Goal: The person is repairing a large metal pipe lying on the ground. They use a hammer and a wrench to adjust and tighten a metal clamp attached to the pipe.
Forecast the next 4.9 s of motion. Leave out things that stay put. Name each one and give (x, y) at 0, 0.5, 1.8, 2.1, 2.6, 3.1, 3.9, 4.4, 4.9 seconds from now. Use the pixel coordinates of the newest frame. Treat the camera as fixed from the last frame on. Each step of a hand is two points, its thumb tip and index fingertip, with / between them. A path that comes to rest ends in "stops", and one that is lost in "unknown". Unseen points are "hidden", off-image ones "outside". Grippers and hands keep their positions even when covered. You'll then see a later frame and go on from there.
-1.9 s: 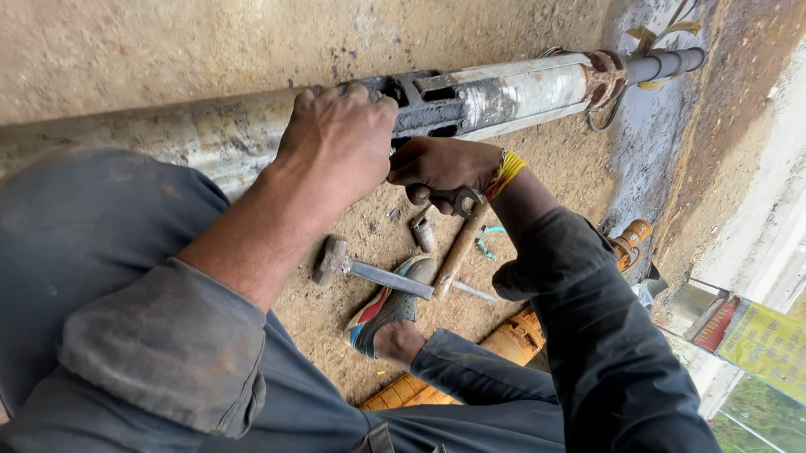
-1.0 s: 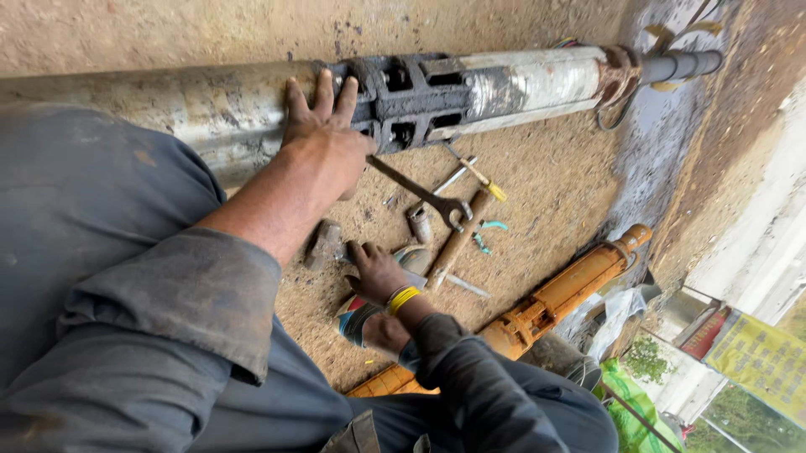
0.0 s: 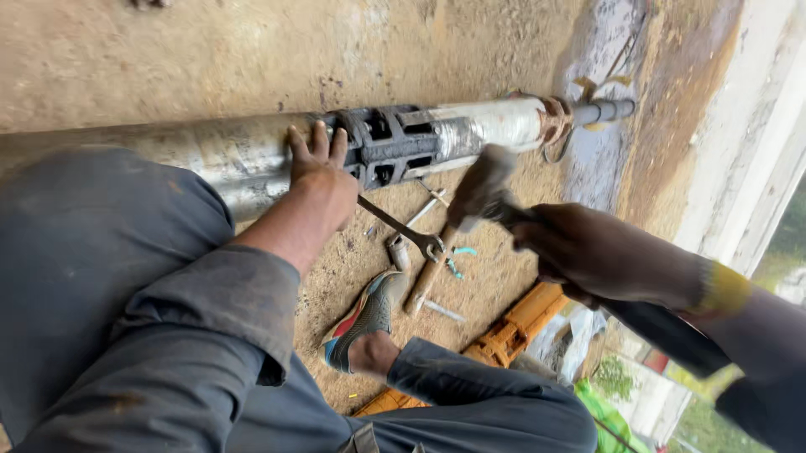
steel combination wrench: (397, 226) (394, 230) (370, 236) (348, 238) (345, 228) (336, 211) (426, 186) (370, 208) (481, 226)
metal-handled sledge hammer: (573, 262) (550, 266) (470, 329) (466, 329) (314, 313) (328, 287) stops
left hand: (323, 224)/(334, 199) (325, 221)/(338, 192) (317, 234)/(336, 199) (302, 224)/(320, 196) (316, 178)/(329, 123) (321, 209)/(327, 123) (318, 111)/(274, 113) (314, 112)/(292, 93) (338, 169)/(330, 158)
right hand: (530, 241)/(538, 260) (507, 242)/(512, 263) (448, 323)/(454, 317) (454, 324)/(459, 322) (304, 321)/(311, 305) (320, 234)/(345, 216) (394, 179)/(386, 192) (361, 207)/(367, 199) (467, 217)/(462, 219)

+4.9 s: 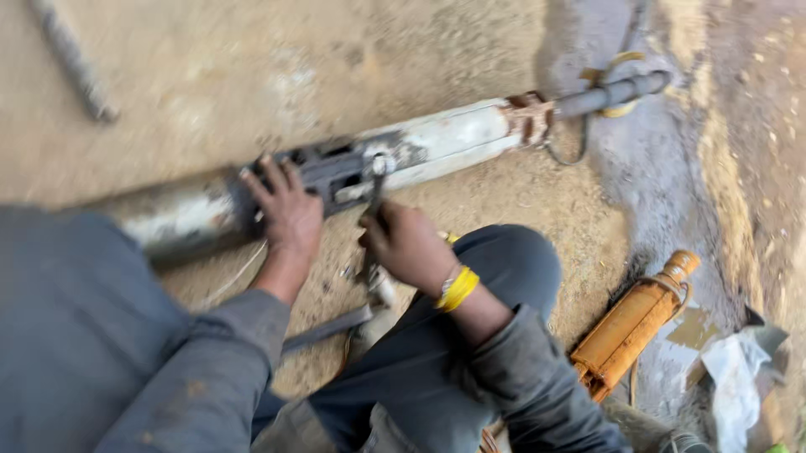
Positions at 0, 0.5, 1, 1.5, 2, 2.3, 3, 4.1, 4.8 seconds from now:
steel combination wrench: (374, 224) (364, 194) (356, 170) (356, 182) (359, 207) (360, 208) (367, 210) (366, 212) (380, 220)
left hand: (300, 213)/(294, 206) (334, 220)/(311, 185) (324, 250)/(301, 242) (317, 238)/(277, 199) (320, 236)/(285, 203) (319, 232)/(284, 190) (323, 234)/(286, 197) (320, 233)/(293, 206) (319, 228)/(286, 198)
right hand: (360, 218)/(367, 224) (312, 200)/(314, 179) (345, 165)/(357, 168) (344, 176)/(354, 175) (338, 189)/(346, 192) (337, 192)/(349, 197) (338, 195)/(349, 197) (338, 196)/(349, 201) (353, 201)/(361, 209)

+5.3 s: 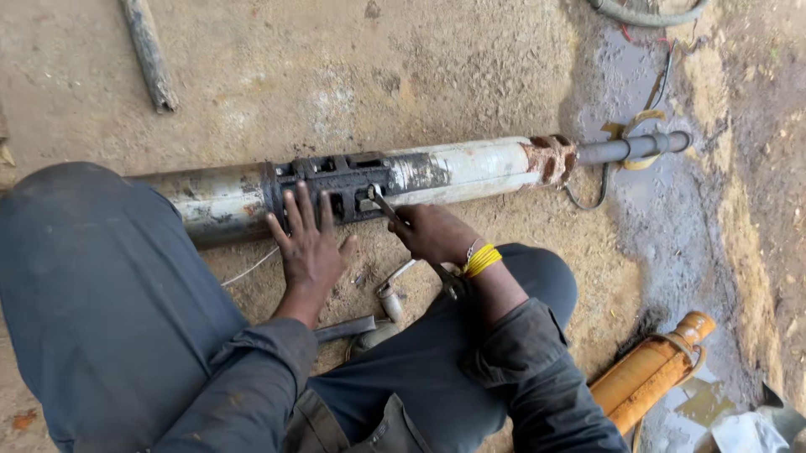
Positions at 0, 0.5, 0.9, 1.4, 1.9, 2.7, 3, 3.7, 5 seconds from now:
left hand: (355, 238)/(326, 195) (347, 247)/(323, 217) (351, 248)/(326, 250) (355, 248)/(326, 204) (354, 252)/(323, 253) (357, 243)/(325, 219) (357, 246)/(328, 228) (359, 243)/(335, 223) (354, 245)/(331, 215)

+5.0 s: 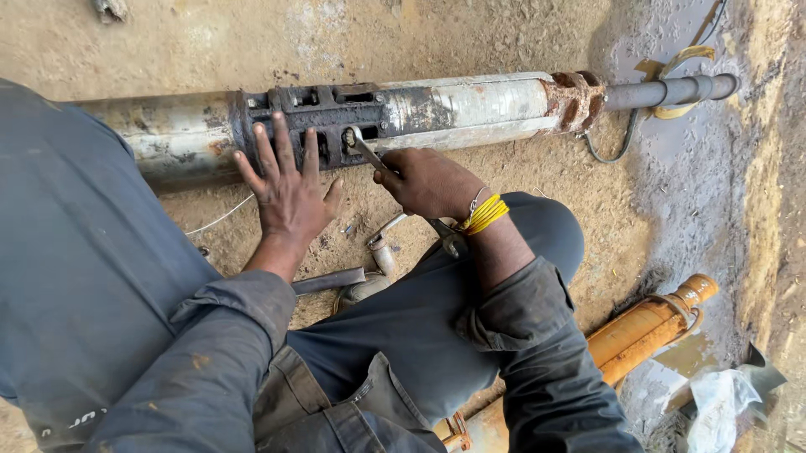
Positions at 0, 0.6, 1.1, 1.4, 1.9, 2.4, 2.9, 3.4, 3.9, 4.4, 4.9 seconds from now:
steel combination wrench: (407, 191) (406, 192) (408, 191) (407, 192) (408, 193) (407, 192) (394, 185) (388, 181) (386, 181) (394, 184) (394, 181)
left hand: (338, 189)/(312, 154) (337, 194)/(312, 183) (340, 187)/(305, 142) (332, 185)/(311, 159) (338, 192)/(316, 151) (341, 198)/(320, 187) (298, 192)/(261, 139) (301, 205)/(263, 170) (303, 194)/(268, 182) (305, 190)/(263, 145) (304, 191)/(270, 196)
right hand: (375, 178)/(387, 179) (375, 177)/(386, 176) (374, 175)/(386, 176) (377, 178)/(389, 181) (377, 179)/(388, 183) (378, 178)/(387, 179) (361, 172)/(377, 178) (353, 164)/(365, 169) (355, 169)/(365, 169) (360, 171)/(372, 177) (363, 169)/(375, 175)

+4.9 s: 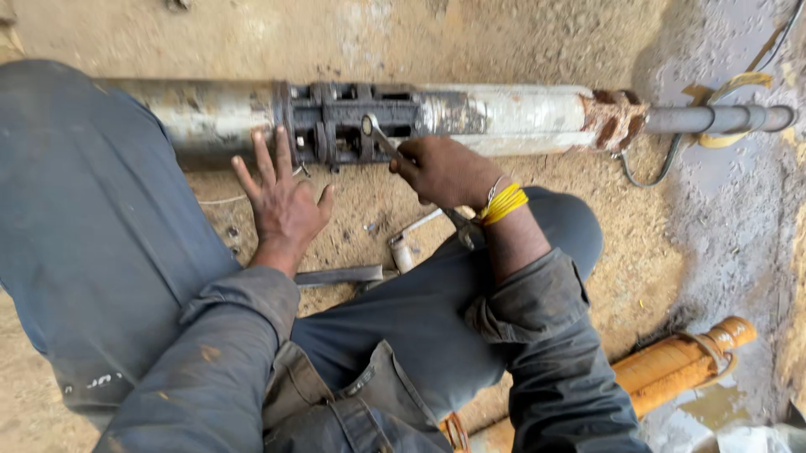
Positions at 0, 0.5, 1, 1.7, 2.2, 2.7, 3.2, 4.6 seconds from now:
steel combination wrench: (422, 181) (425, 183) (424, 185) (400, 204) (370, 159) (335, 199) (375, 201) (429, 129)
left hand: (333, 185)/(300, 187) (335, 181)/(303, 142) (337, 181)/(303, 152) (295, 132)/(273, 128) (286, 121)/(245, 80) (292, 130)/(260, 83) (315, 171)/(324, 136) (343, 194)/(316, 146)
right hand: (392, 166)/(404, 173) (396, 168)/(403, 172) (396, 167)/(401, 175) (364, 189)/(373, 191) (341, 157)/(325, 160) (322, 186)/(340, 187) (373, 172)/(376, 184) (432, 115)/(423, 128)

